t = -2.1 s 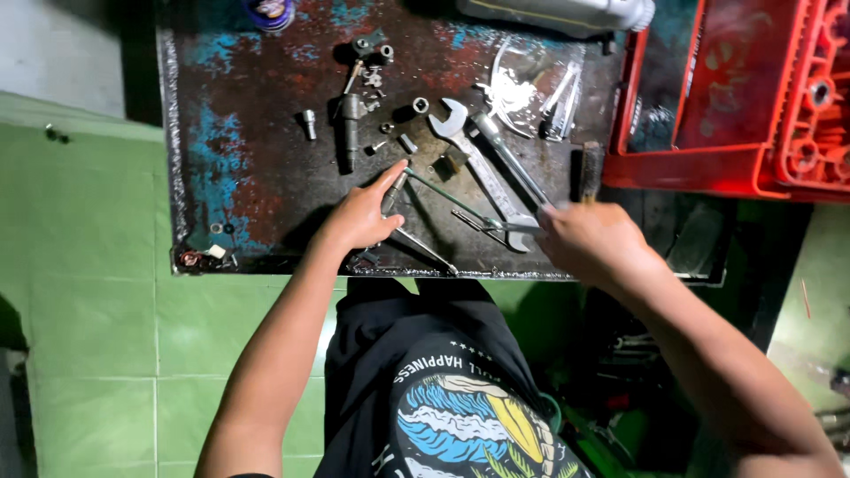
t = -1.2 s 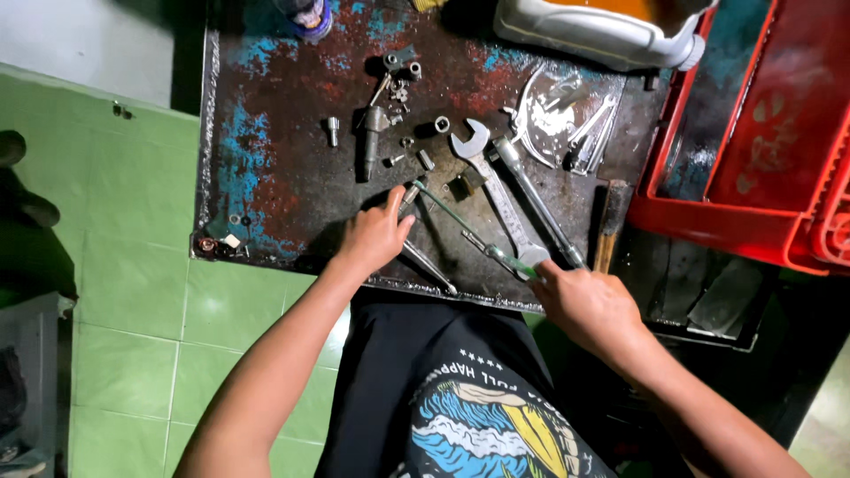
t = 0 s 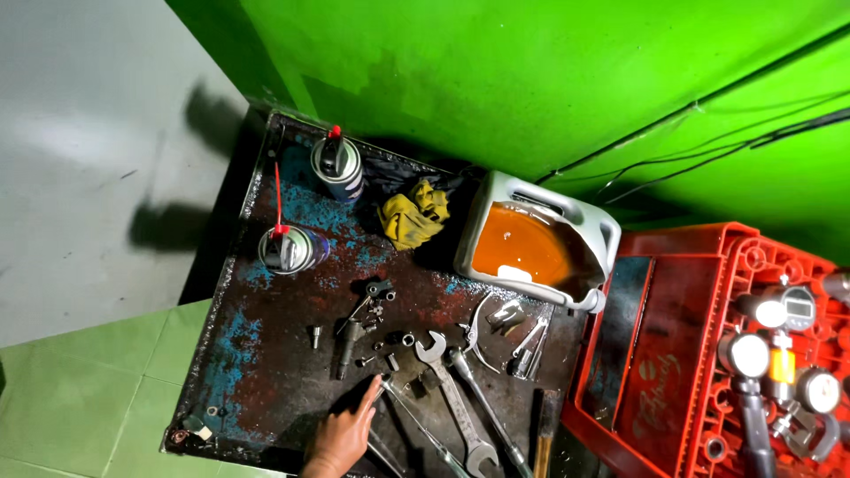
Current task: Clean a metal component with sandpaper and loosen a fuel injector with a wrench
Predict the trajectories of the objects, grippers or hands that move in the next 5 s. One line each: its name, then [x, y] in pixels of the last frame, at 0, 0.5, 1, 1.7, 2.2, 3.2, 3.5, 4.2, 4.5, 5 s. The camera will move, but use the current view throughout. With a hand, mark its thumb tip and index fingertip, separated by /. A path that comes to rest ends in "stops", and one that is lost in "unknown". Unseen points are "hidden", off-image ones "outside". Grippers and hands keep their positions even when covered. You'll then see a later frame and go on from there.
silver combination wrench: hidden hidden [462, 466] [463, 460] [470, 461] [459, 462] [464, 458] [475, 449] [538, 381] [515, 381]
left hand: [374, 413]/[380, 378] [374, 413]/[376, 383] [373, 408]/[374, 378] [373, 415]/[383, 378] [379, 405]/[365, 400] [377, 407]/[360, 404] [372, 399]/[357, 390] [377, 405]/[364, 388] [357, 443]/[367, 390] [368, 402]/[371, 390]

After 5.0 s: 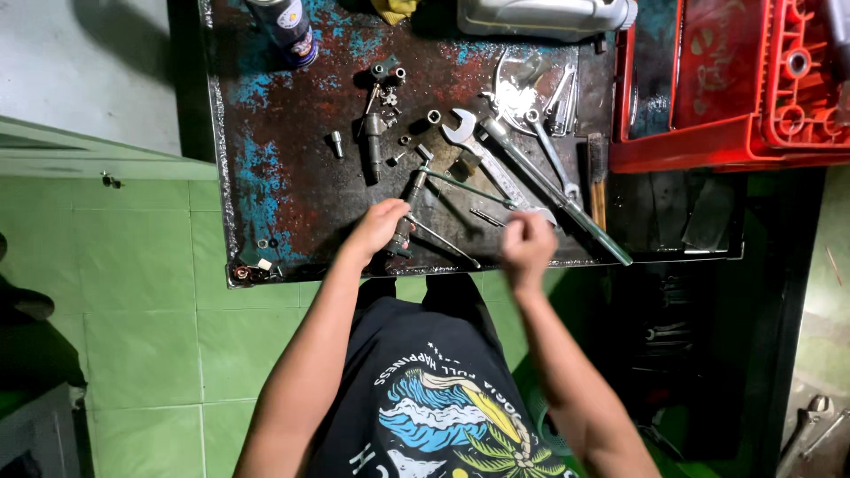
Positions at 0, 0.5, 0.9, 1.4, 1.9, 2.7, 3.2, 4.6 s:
fuel injector with thin nozzle: [410, 210] [414, 192] [420, 205] [422, 212] [554, 228] outside [835, 309] [414, 199]
double-ended ring wrench: [467, 187] [467, 187] [460, 188] [485, 197] [517, 201] hidden hidden [495, 199]
slim steel combination wrench: [444, 240] [476, 228] [536, 233] stops
adjustable wrench: [805, 432] [805, 432] [805, 432] [805, 432] [805, 432] [775, 421] [731, 331] [486, 246]
left hand: [410, 207]/[409, 204] [418, 198]/[412, 202] [422, 227]/[413, 216] [425, 219]/[428, 217] [542, 248]/[543, 234] outside [788, 300]/[789, 301] [421, 216]/[416, 222]
right hand: [517, 223]/[507, 219] [481, 239]/[479, 229] [482, 202]/[477, 195] [498, 222]/[500, 208] [567, 230]/[574, 215] [767, 434]/[784, 436] [744, 352]/[744, 337] [510, 224]/[509, 204]

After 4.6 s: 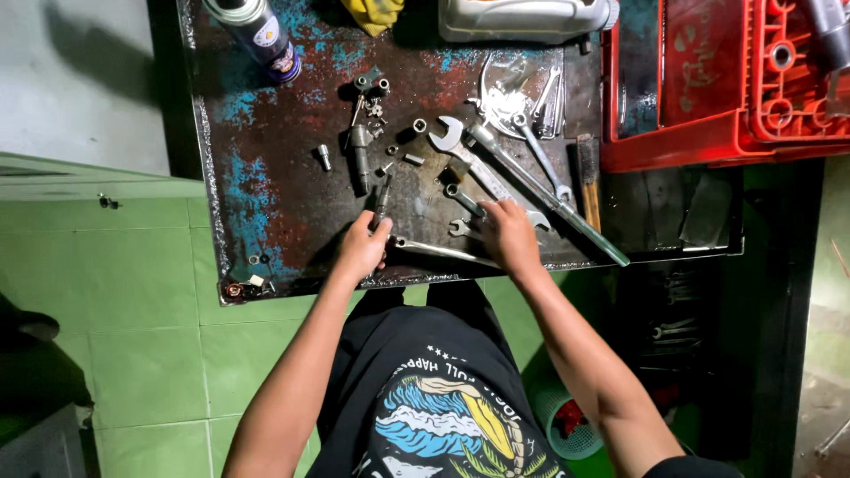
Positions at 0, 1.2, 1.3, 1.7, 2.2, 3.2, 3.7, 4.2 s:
fuel injector with thin nozzle: [381, 206] [400, 204] [401, 201] [393, 243] [422, 219] hidden hidden hidden
left hand: [391, 222]/[388, 229] [408, 210]/[391, 215] [408, 204]/[391, 198] [409, 201]/[411, 180] [485, 208]/[490, 194] [823, 343]/[821, 337] unknown
right hand: [484, 227]/[481, 206] [527, 169]/[526, 162] [560, 182]/[558, 176] [525, 242]/[524, 226] [541, 254]/[558, 225] [808, 426]/[812, 423] [666, 315]/[675, 318] [659, 294]/[653, 297]

